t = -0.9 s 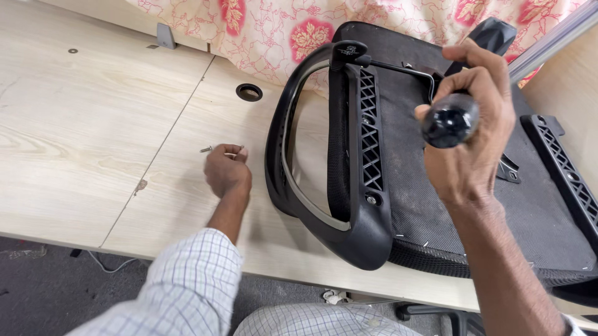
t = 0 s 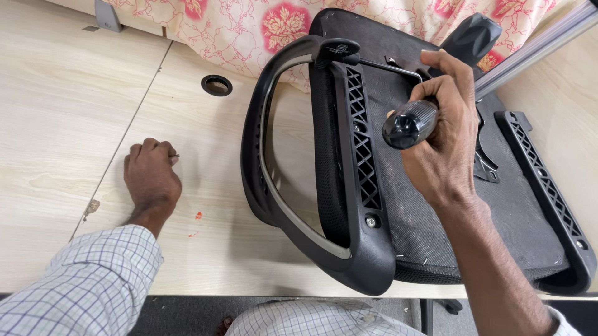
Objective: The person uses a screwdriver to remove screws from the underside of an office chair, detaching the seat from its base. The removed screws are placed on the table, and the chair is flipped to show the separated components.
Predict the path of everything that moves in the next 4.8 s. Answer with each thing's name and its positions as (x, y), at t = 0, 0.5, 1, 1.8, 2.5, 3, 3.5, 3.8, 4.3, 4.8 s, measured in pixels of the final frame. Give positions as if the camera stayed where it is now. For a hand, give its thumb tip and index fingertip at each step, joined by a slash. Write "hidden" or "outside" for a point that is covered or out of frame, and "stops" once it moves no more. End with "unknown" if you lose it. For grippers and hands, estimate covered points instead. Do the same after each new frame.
black-handled screwdriver: (414, 124) (412, 116) (433, 131) outside outside (568, 32) (531, 23) (532, 23) (528, 28) (538, 23)
black office chair seat with armrests: (437, 157) (437, 157) (440, 159) (495, 146) (462, 136) (454, 153) stops
small metal screw: (174, 156) (166, 148) (163, 156) (206, 162) stops
left hand: (171, 159)/(171, 161) (171, 158)/(161, 145) (170, 160)/(150, 139) (421, 72)/(420, 33) (546, 135)/(548, 99) (564, 139)/(559, 111) (519, 134)/(506, 90) (504, 118)/(482, 85) (499, 107)/(474, 77) (497, 106)/(474, 77)
right hand: (395, 113)/(412, 113) (399, 118)/(423, 102) (408, 134)/(448, 119) outside outside (552, 28)/(562, 25) (514, 27)/(527, 21) (516, 24)/(526, 21) (510, 30)/(527, 21) (514, 34)/(523, 21)

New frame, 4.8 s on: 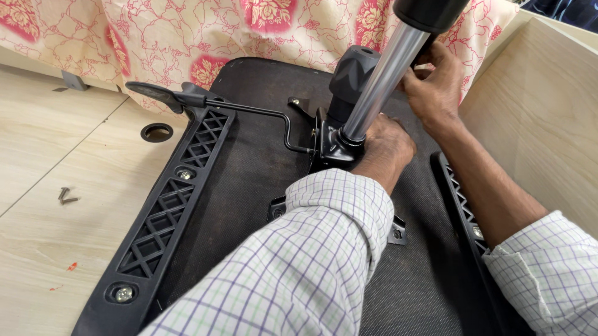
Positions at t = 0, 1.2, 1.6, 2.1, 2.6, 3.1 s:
left hand: (407, 142)/(383, 112) (404, 143)/(386, 114) (404, 144)/(387, 114) (399, 147)/(386, 117) (397, 149)/(386, 120) (393, 149)/(386, 119)
right hand: (400, 64)/(407, 50) (400, 53)/(414, 32) (406, 65)/(422, 44) (401, 51)/(412, 38) (402, 68)/(418, 45) (406, 61)/(410, 52)

